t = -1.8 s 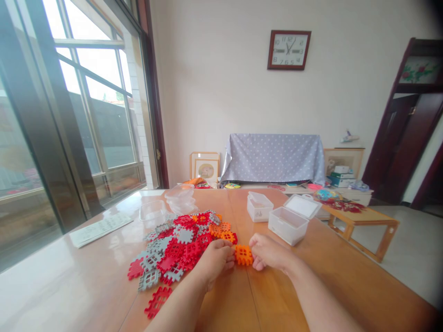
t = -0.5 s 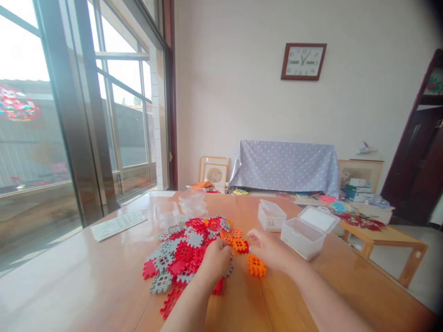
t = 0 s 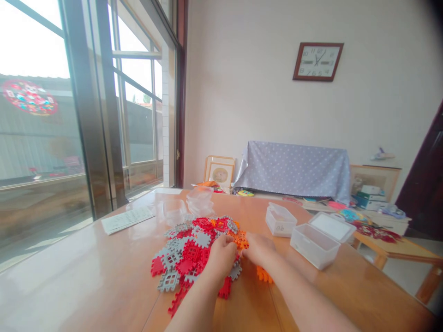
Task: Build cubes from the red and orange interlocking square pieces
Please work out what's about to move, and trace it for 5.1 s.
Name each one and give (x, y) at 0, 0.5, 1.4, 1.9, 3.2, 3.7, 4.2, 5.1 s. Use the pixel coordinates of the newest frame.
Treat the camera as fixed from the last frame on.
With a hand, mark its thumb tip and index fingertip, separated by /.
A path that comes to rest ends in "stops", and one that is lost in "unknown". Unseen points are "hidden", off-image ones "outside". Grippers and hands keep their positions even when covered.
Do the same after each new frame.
orange lattice square piece: (242, 243) (254, 245) (267, 264) hidden hidden hidden hidden hidden
orange lattice square piece: hidden hidden hidden (233, 240) (242, 248) (250, 248) (269, 257) (268, 262)
left hand: (237, 247)/(236, 242) (244, 252)/(244, 246) (232, 240)/(230, 233) (221, 232)/(217, 228) (244, 241)/(242, 236) (253, 249)/(248, 245) (253, 248)/(245, 241) (264, 268)/(259, 260)
right hand: (243, 254)/(245, 246) (258, 254)/(252, 239) (274, 257)/(264, 245) (240, 250)/(234, 244) (251, 251)/(245, 239) (262, 260)/(255, 236) (274, 266)/(268, 240) (276, 262)/(277, 260)

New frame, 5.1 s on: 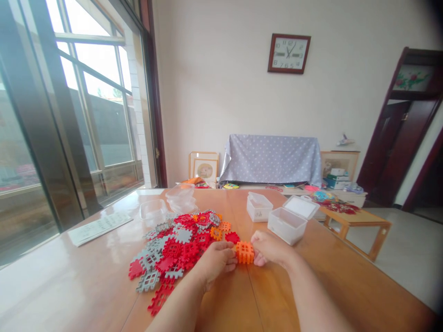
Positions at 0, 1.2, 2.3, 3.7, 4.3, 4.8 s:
orange lattice square piece: (217, 233) (217, 233) (218, 229) (241, 238) (247, 244) (245, 246)
left hand: (239, 253)/(236, 247) (219, 243)/(219, 244) (217, 229)/(214, 224) (239, 242)/(235, 240) (234, 243)/(233, 240) (237, 251)/(236, 243)
right hand: (252, 246)/(253, 244) (252, 229)/(251, 232) (250, 226)/(248, 230) (245, 242)/(239, 229) (252, 255)/(244, 238) (253, 244)/(249, 235)

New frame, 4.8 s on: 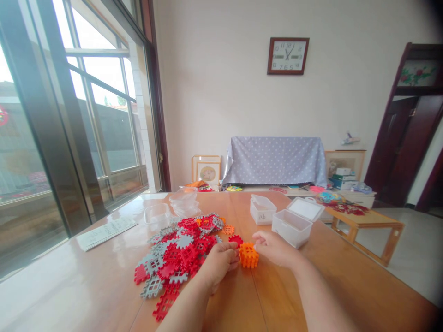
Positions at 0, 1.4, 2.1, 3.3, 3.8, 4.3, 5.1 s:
pile of red and grey interlocking squares: (176, 255) (176, 255) (176, 255) (176, 255) (181, 257) (184, 256) (188, 251)
left hand: (240, 255)/(239, 246) (241, 262)/(245, 255) (243, 261)/(243, 252) (233, 255)/(238, 247) (217, 252)/(204, 233) (203, 242)/(207, 235) (195, 230)/(187, 222)
right hand: (257, 248)/(252, 239) (261, 262)/(266, 267) (264, 256)/(267, 262) (262, 236)/(262, 240) (261, 229)/(259, 233) stops

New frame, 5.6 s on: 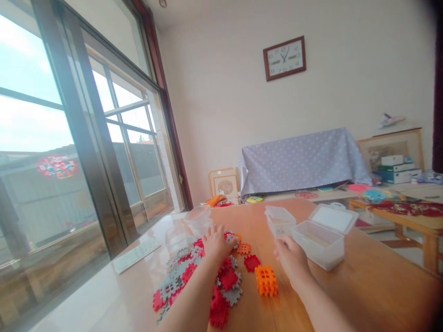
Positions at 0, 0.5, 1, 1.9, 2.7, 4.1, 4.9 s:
orange lattice square piece: hidden hidden hidden hidden hidden (219, 251) (214, 235)
left hand: (235, 240)/(224, 228) (223, 246)/(225, 242) (207, 243)/(208, 243) (223, 245)/(221, 251) (216, 256)/(213, 248) (219, 262)/(217, 249) (216, 239)/(213, 234)

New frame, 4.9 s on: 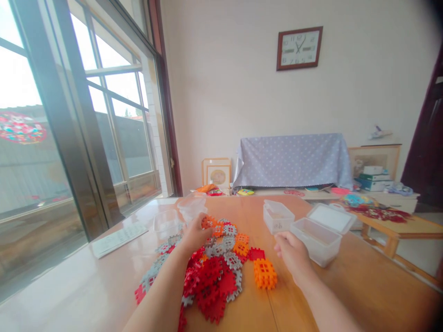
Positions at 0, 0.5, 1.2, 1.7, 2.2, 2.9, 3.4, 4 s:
orange lattice square piece: (211, 224) (221, 238) (222, 241) (223, 247) stops
left hand: (215, 229)/(211, 223) (222, 231)/(224, 229) (224, 245)/(228, 239) (260, 277)/(255, 256) (262, 286)/(260, 271) (258, 292)/(261, 259) (258, 262)/(255, 254) (265, 262)/(265, 265)
right hand: (277, 236)/(276, 241) (277, 235)/(275, 240) (267, 239)/(264, 237) (272, 253)/(274, 263) (277, 272)/(278, 280) (279, 275)/(281, 286) (279, 273)/(282, 281) (277, 269)/(280, 277)

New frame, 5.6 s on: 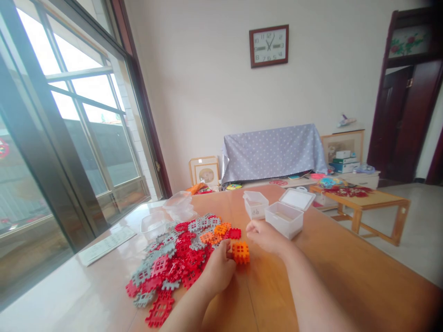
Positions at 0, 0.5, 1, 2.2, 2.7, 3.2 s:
right hand: (250, 236)/(247, 235) (242, 265)/(234, 235) (241, 264)/(234, 251) (240, 265)/(235, 253) (243, 248)/(241, 236) (243, 261)/(239, 244)

